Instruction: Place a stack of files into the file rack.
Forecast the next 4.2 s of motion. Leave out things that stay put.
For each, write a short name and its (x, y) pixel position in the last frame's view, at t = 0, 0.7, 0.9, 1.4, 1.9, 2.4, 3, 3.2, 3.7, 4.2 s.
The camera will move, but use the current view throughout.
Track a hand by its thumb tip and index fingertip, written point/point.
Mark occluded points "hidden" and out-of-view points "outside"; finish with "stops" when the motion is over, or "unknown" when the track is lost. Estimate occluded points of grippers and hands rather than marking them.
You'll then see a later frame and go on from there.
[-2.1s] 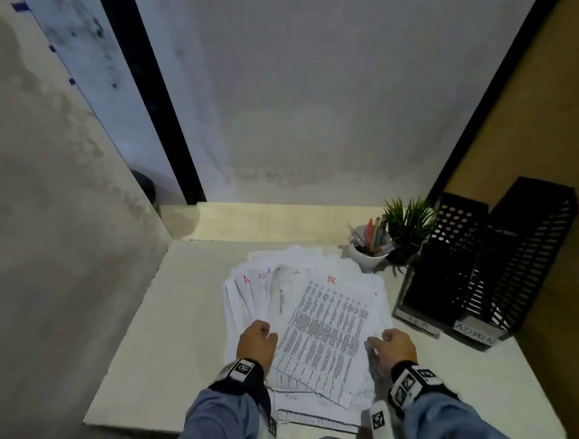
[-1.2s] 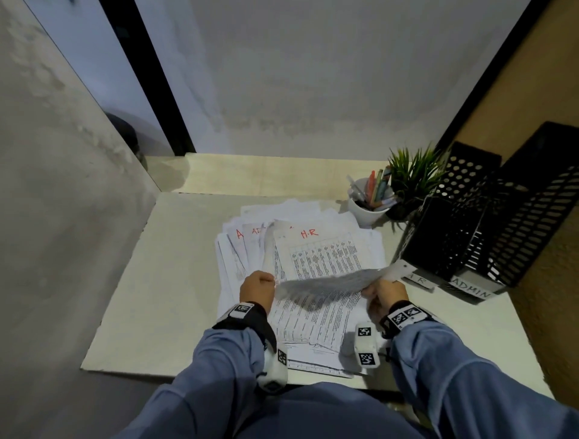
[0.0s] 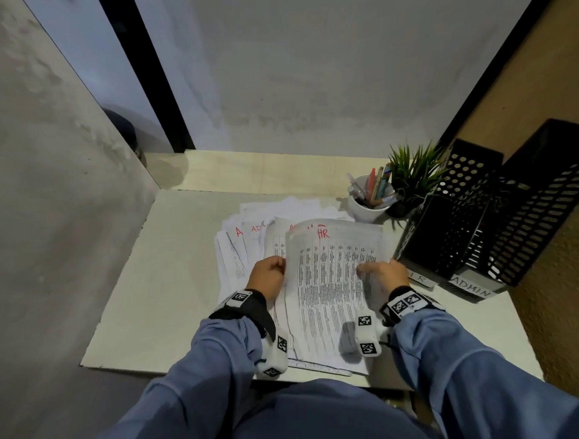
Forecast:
paper stack marked HR in red: (330, 288) (323, 239) (361, 223) (453, 196) (438, 223) stops
paper stack marked ADMIN in red: hidden (315, 309) (315, 309) (315, 309) (315, 309) (315, 309) (307, 285) (309, 285) (314, 293) (315, 284)
left hand: (278, 283)/(294, 272) (295, 257)/(286, 246) (317, 232)/(317, 232) (426, 179)/(426, 179) (426, 212)/(416, 207) (353, 229)/(344, 223) (269, 279)/(265, 275) (266, 275)/(271, 272) (281, 280)/(276, 273) (258, 263)/(259, 273)
right hand: (361, 269)/(364, 260) (354, 263)/(351, 254) (385, 247)/(387, 237) (439, 277)/(430, 273) (439, 278)/(433, 271) (400, 279)/(396, 274) (351, 284)/(355, 276) (356, 286)/(354, 278) (346, 276)/(350, 271) (366, 273)/(363, 267)

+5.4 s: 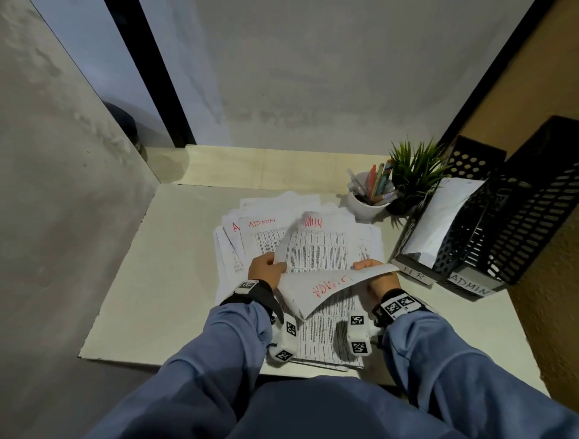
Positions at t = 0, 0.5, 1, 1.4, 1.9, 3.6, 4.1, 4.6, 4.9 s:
paper stack marked ADMIN in red: (321, 290) (320, 294) (318, 295) (315, 293) (321, 288) (322, 280) (331, 220) (328, 227) (343, 222)
left hand: (288, 266)/(290, 262) (268, 281)/(284, 273) (264, 267)/(250, 267) (242, 260)/(248, 255) (265, 277)/(277, 273) (274, 256)/(278, 261) (301, 217)/(298, 204) (291, 229)/(289, 225) (297, 240)/(295, 244)
right hand: (355, 275)/(353, 270) (362, 262)/(357, 251) (352, 276)/(346, 269) (355, 274)/(346, 268) (377, 262)/(377, 253) (370, 259)/(373, 258) (367, 208)/(366, 198) (350, 248)/(352, 249) (365, 246)/(363, 237)

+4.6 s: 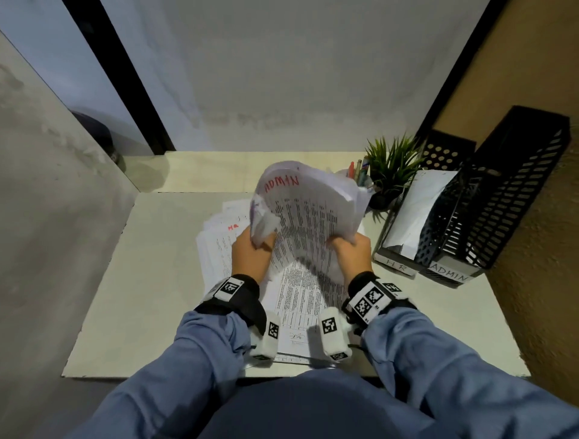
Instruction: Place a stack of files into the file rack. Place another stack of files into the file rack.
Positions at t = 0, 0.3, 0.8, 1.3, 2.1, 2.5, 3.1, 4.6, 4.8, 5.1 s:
paper stack marked ADMIN in red: (306, 226) (317, 221) (466, 167) (539, 179) (500, 186) (498, 209) stops
paper stack marked H.R. in blue: (303, 303) (303, 303) (303, 303) (303, 303) (303, 303) (303, 303) (312, 287) (313, 290) (313, 287) (310, 285)
left hand: (271, 231)/(270, 226) (279, 241)/(276, 245) (438, 171)/(432, 187) (503, 214)/(495, 198) (500, 196)/(485, 190) (375, 217)/(367, 211) (281, 289)/(264, 275) (260, 276)/(271, 280) (254, 283)/(267, 279) (249, 278)/(258, 270)
right hand: (331, 245)/(334, 246) (345, 242)/(343, 234) (512, 219)/(540, 207) (504, 245)/(498, 248) (507, 236)/(501, 221) (532, 219)/(557, 191) (344, 284)/(347, 276) (347, 292)/(349, 278) (350, 271)/(345, 259) (352, 268)/(346, 256)

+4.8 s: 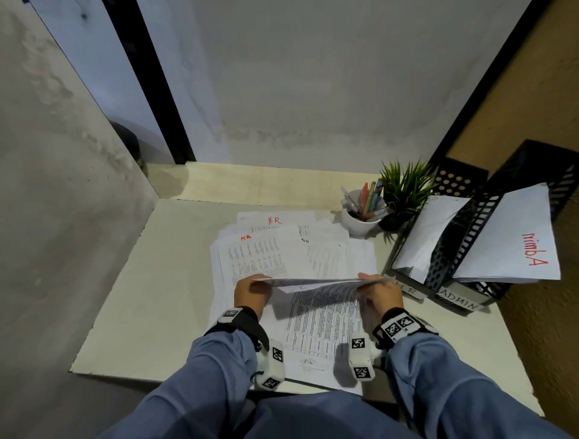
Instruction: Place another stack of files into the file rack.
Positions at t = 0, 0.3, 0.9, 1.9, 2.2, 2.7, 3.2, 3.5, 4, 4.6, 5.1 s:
paper stack marked HR in red: (427, 235) (427, 235) (427, 235) (427, 235) (427, 235) (432, 222) (442, 220) (456, 215) (428, 224) (425, 235) (425, 235)
paper stack marked H.R. in blue: (321, 303) (319, 300) (312, 308) (326, 236) (324, 243) (367, 197) (418, 204) (438, 212) (426, 216) (424, 224) (424, 224)
left hand: (264, 294)/(277, 291) (259, 289)/(268, 281) (231, 281)/(234, 289) (287, 234)/(286, 232) (288, 254)/(285, 247) (327, 203)/(323, 216) (400, 178)/(396, 189) (429, 193)/(425, 196) (416, 223)/(412, 219) (275, 276)/(256, 264) (265, 293)/(257, 286)
right hand: (359, 290)/(355, 277) (361, 286)/(356, 275) (345, 300)/(345, 292) (355, 231)/(353, 216) (345, 253)/(346, 244) (416, 226)/(434, 221) (448, 242)/(445, 241) (472, 212)/(463, 208) (434, 241)/(447, 220) (386, 248)/(391, 231) (341, 294)/(347, 288)

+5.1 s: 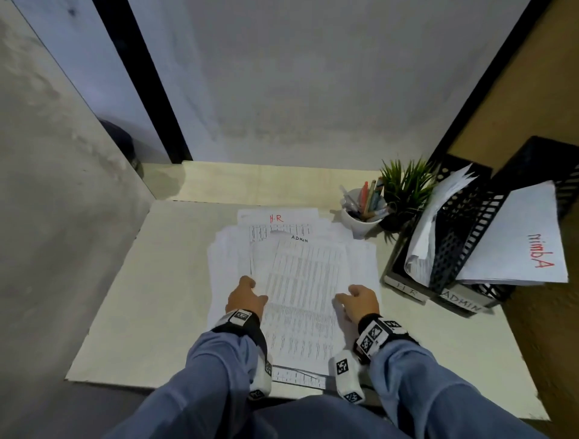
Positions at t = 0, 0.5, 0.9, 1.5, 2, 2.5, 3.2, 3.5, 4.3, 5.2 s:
paper stack marked ADMIN in black: (303, 300) (298, 303) (305, 301) (309, 311) (309, 310) (311, 310) (305, 309) (308, 307) (311, 311) (319, 281)
left hand: (264, 296)/(255, 289) (264, 300)/(256, 289) (252, 295)/(264, 291) (256, 284)/(264, 286) (261, 291)/(272, 290) (246, 293)/(259, 286) (254, 283)/(256, 278) (257, 277)/(261, 280) (268, 283)/(253, 278) (292, 251)/(287, 249)

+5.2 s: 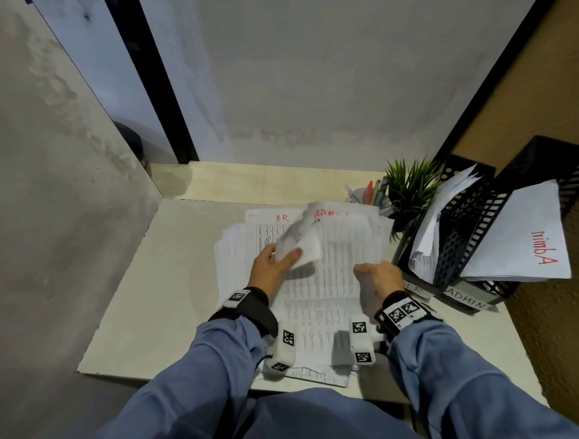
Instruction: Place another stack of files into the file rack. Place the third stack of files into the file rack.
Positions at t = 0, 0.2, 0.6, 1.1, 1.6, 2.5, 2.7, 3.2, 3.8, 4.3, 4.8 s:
paper stack marked ADMIN in red: (519, 235) (519, 235) (519, 235) (519, 235) (529, 231) outside outside (547, 231) (529, 235) stops
paper stack marked ADMIN in black: (326, 276) (339, 235) (340, 240) (351, 246) (527, 199) outside outside (550, 208) (525, 228) stops
printed sheet marked HR: (271, 234) (271, 234) (271, 234) (271, 234) (271, 234) (271, 234) (271, 234) (271, 234) (271, 234) (271, 234) (302, 265)
left hand: (299, 247)/(294, 245) (323, 238)/(295, 212) (301, 245)/(296, 244) (313, 250)/(306, 267) (451, 203)/(460, 219) (509, 237)/(511, 218) (526, 238)/(524, 215) (493, 242)/(489, 244) (428, 259)/(441, 253) (279, 294)/(250, 282) (256, 296)/(257, 294)
right hand: (354, 265)/(360, 263) (366, 230)/(368, 226) (354, 250)/(362, 241) (370, 260)/(368, 251) (524, 247)/(571, 262) outside (574, 226)/(577, 211) (545, 240)/(543, 234) (560, 228)/outside (355, 281)/(354, 268) (338, 308)/(344, 300)

